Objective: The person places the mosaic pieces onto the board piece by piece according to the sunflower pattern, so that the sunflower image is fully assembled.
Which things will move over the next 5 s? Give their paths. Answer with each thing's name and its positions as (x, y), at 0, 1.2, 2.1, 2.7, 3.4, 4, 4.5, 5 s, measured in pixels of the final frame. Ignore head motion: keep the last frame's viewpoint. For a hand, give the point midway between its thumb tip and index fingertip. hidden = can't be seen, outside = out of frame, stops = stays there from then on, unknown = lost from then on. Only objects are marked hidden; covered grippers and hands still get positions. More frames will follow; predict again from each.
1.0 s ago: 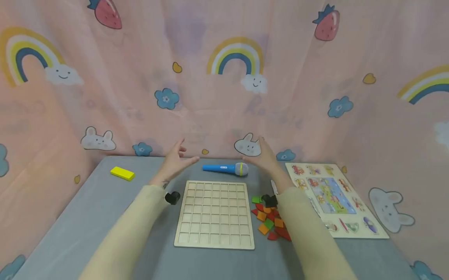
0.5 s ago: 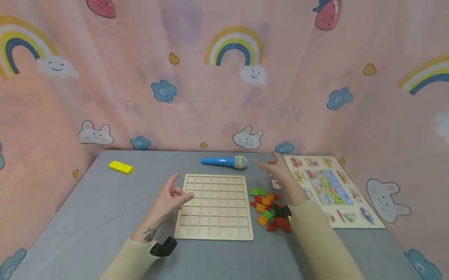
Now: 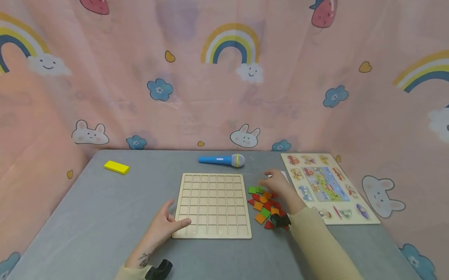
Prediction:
orange square tile: (267, 195) (267, 194) (215, 186) stops
red triangle tile: (275, 195) (275, 195) (275, 195) (275, 195) (246, 186) (221, 178) (204, 185) (204, 186)
left hand: (189, 207) (187, 226) (189, 223) stops
right hand: (268, 177) (267, 185) (223, 182) (222, 184) (281, 190) (229, 178) (211, 183) (212, 183)

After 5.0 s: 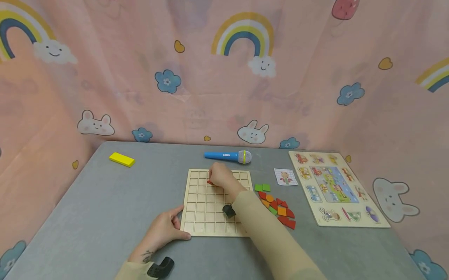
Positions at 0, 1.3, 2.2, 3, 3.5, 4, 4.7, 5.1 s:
red triangle tile: (279, 201) hidden (228, 182) stops
orange round tile: (269, 198) (269, 198) (269, 198) (269, 198) (269, 198) (244, 191) (219, 189) (219, 189)
right hand: (218, 180) (284, 202) (234, 182) (259, 177) (275, 198) (252, 189) (227, 190) (253, 185)

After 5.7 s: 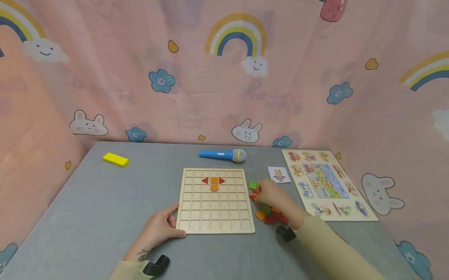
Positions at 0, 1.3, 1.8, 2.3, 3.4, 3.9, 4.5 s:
orange square tile: (257, 200) (205, 187) stops
orange square tile: hidden hidden hidden (274, 208) (223, 188) stops
right hand: (260, 198) (222, 179) (273, 203) (279, 207) (228, 185) (247, 182) (266, 215)

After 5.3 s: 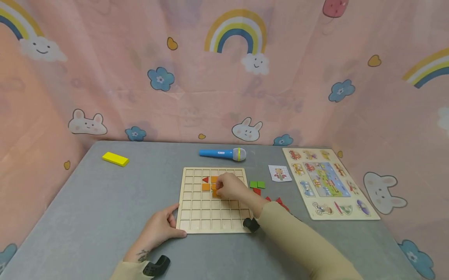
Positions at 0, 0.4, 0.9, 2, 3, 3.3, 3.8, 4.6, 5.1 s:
red triangle tile: (253, 196) (253, 196) (253, 196) (253, 200) (223, 194) stops
red triangle tile: (279, 201) (279, 201) (279, 201) (279, 201) (279, 201) (279, 201) (279, 201) (278, 201) (253, 185)
right hand: (224, 191) (221, 193) (241, 171) (259, 201) (230, 193) (231, 193) (232, 192) (283, 201) (259, 188)

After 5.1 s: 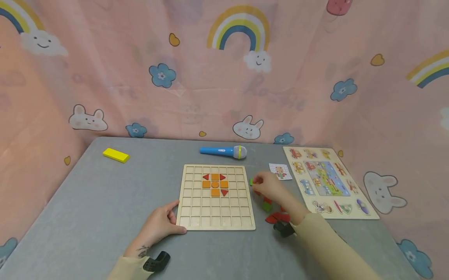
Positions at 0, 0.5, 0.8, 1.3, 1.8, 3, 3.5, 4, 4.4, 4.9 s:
red triangle tile: (253, 183) (207, 191) stops
green square tile: (261, 183) (261, 183) (261, 183) (261, 183) (261, 183) hidden (260, 183) (221, 201) (217, 201) (216, 201)
right hand: (259, 187) (215, 189) (215, 190) (216, 186) (212, 190) (258, 171) (265, 183) (228, 197) (224, 198) (245, 178)

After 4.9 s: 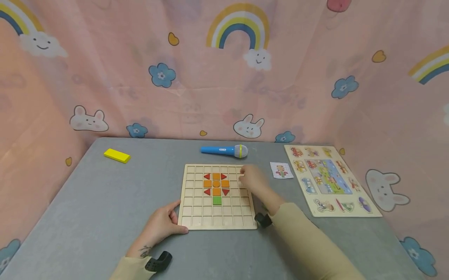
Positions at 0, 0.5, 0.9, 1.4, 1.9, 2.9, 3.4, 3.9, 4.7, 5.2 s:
green square tile: (254, 182) (254, 183) (225, 203) (217, 210) stops
green square tile: (268, 206) (268, 206) (268, 206) (268, 206) (268, 206) (231, 214) (219, 220) stops
red quarter-circle tile: (260, 191) (260, 191) (260, 191) (260, 191) (260, 191) (260, 191) (260, 191) (260, 191) (256, 186) (229, 196)
right hand: (247, 178) (262, 184) (235, 199) (226, 207) (259, 195) (238, 211) (226, 217) (237, 203) (261, 188) (236, 195)

